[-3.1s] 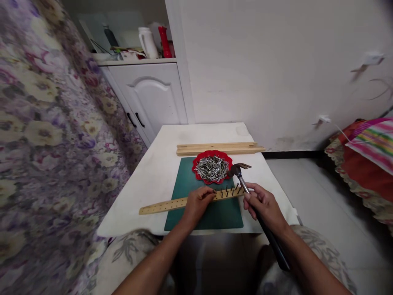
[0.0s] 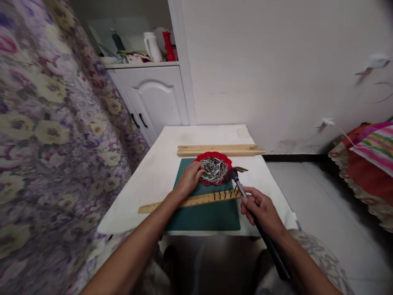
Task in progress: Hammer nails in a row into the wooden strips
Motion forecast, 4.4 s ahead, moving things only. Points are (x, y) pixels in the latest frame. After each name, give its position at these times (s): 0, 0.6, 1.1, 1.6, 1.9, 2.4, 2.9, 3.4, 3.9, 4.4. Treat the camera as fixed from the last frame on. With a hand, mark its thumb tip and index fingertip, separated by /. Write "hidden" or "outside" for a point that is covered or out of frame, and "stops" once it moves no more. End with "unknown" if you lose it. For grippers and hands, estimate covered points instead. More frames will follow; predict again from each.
claw hammer: (251, 208) (246, 209) (242, 213) (234, 219) (234, 219) (241, 211) (245, 208) stops
metal nail: (203, 168) (208, 191) (209, 192) (208, 195) stops
metal nail: hidden hidden hidden hidden hidden hidden hidden hidden (204, 169) (200, 196)
left hand: (203, 172)/(204, 174) (208, 192)/(209, 194) (208, 194)/(210, 196) (206, 196)/(210, 196) (206, 196)/(209, 196) (203, 191)/(206, 191) (206, 172)/(207, 173) (208, 176)/(209, 179) (204, 172)/(205, 172) (199, 195)/(199, 196)
right hand: (243, 197)/(238, 190) (239, 199)/(235, 191) (233, 204)/(229, 196) (224, 212)/(220, 203) (224, 212)/(219, 203) (234, 201)/(231, 193) (238, 199)/(234, 191) stops

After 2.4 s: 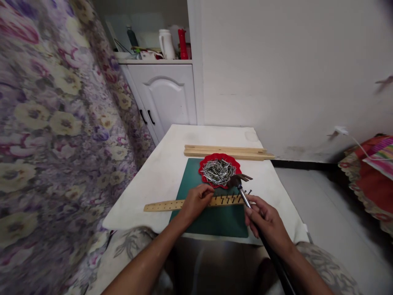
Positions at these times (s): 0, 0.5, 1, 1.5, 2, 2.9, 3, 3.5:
claw hammer: (254, 217) (258, 215) (259, 215) (259, 215) (258, 215) (255, 217) (255, 216) (249, 225)
metal nail: hidden hidden hidden (213, 169) (208, 197) (215, 199) stops
left hand: (211, 193)/(215, 193) (215, 173)/(216, 174) (216, 177)/(217, 180) (213, 172)/(214, 173) (208, 196)/(207, 197) (214, 200)/(215, 200) (215, 200)/(217, 202) (216, 201)/(218, 204)
right hand: (247, 207)/(242, 197) (251, 204)/(245, 195) (251, 203)/(246, 195) (251, 203)/(246, 195) (250, 204)/(245, 195) (248, 206)/(241, 197) (247, 206)/(241, 198) (240, 220)/(232, 210)

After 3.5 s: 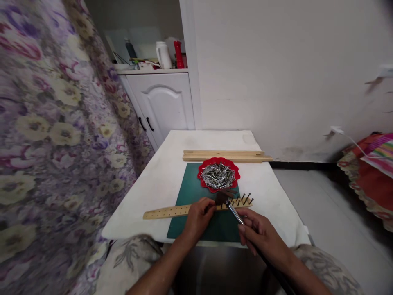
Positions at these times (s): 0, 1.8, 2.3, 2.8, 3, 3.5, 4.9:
claw hammer: (247, 230) (256, 220) (256, 220) (257, 220) (257, 220) (257, 219) (234, 230)
metal nail: hidden hidden hidden hidden hidden (211, 176) (207, 202)
left hand: (215, 207)/(217, 210) (219, 185)/(219, 187) (216, 184)/(216, 189) (223, 182)/(224, 184) (214, 184)/(213, 187) (212, 180)/(212, 181) (207, 203)/(209, 206)
right hand: (238, 225)/(231, 215) (248, 210)/(242, 202) (248, 210)/(243, 202) (248, 209)/(243, 201) (249, 209)/(243, 202) (249, 209)/(244, 201) (222, 222)/(219, 213)

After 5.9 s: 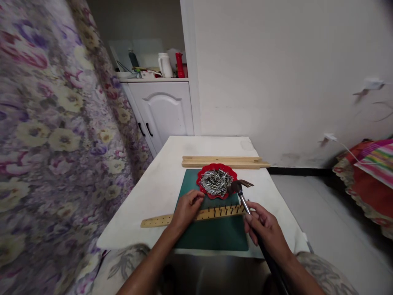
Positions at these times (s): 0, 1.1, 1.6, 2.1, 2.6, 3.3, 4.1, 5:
claw hammer: (254, 224) (256, 225) (253, 229) (251, 231) (239, 243) (239, 244) (264, 223) (266, 219)
wooden strip with holes: (198, 216) (198, 216) (198, 216) (198, 216) (198, 216) (198, 216) (207, 214) (211, 211)
metal nail: hidden hidden (204, 210) (208, 212) (209, 213) (209, 214) (220, 209) (220, 209)
left hand: (202, 199)/(206, 199) (214, 185)/(216, 188) (204, 211)/(203, 212) (208, 214)/(210, 217) (208, 216)/(209, 219) (208, 216)/(209, 219) (208, 218)/(210, 213) (216, 193)/(218, 193)
right hand: (246, 213)/(241, 204) (248, 212)/(242, 204) (244, 218)/(239, 209) (242, 220)/(237, 211) (228, 236)/(222, 224) (227, 238)/(221, 226) (257, 213)/(252, 202) (261, 209)/(254, 200)

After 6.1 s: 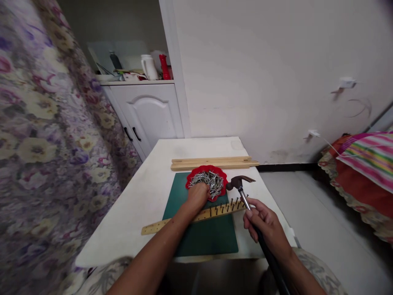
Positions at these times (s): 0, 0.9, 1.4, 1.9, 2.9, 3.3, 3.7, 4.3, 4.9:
claw hammer: (254, 219) (251, 221) (248, 224) (244, 225) (231, 236) (230, 239) (235, 237) (255, 220) (253, 221)
metal nail: hidden (197, 190) (203, 207) (204, 209) (204, 211) stops
left hand: (208, 196)/(208, 197) (195, 195)/(198, 196) (203, 209)/(203, 211) (204, 210)/(206, 212) (204, 211)/(205, 215) (204, 210)/(206, 215) (205, 211)/(207, 213) (212, 191)/(218, 194) (213, 181)/(214, 181)
right hand: (248, 209)/(242, 201) (244, 211)/(238, 202) (241, 214)/(236, 205) (237, 216)/(233, 208) (220, 229)/(215, 219) (220, 230)/(215, 219) (226, 228)/(220, 216) (247, 208)/(242, 201) (245, 210)/(240, 202)

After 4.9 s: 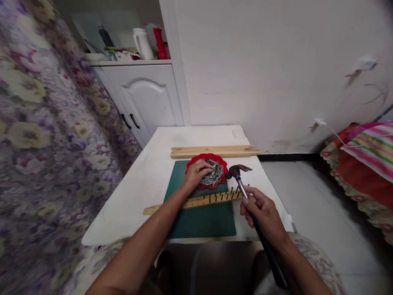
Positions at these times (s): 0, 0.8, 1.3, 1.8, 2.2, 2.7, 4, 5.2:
claw hammer: (252, 208) (249, 213) (236, 227) (233, 230) (231, 233) (255, 210) (258, 207) (250, 210)
metal nail: (212, 168) (203, 199) (205, 201) (205, 201) (204, 202) (208, 198) stops
left hand: (211, 169)/(212, 169) (202, 200)/(203, 200) (205, 202)/(206, 203) (205, 203)/(206, 205) (204, 203)/(205, 205) (195, 208)/(196, 202) (218, 177)/(220, 178) (191, 201)/(192, 206)
right hand: (244, 197)/(239, 190) (240, 201)/(236, 193) (226, 219)/(220, 208) (221, 222)/(215, 210) (220, 224)/(214, 213) (247, 199)/(244, 189) (250, 195)/(246, 187) (242, 198)/(239, 190)

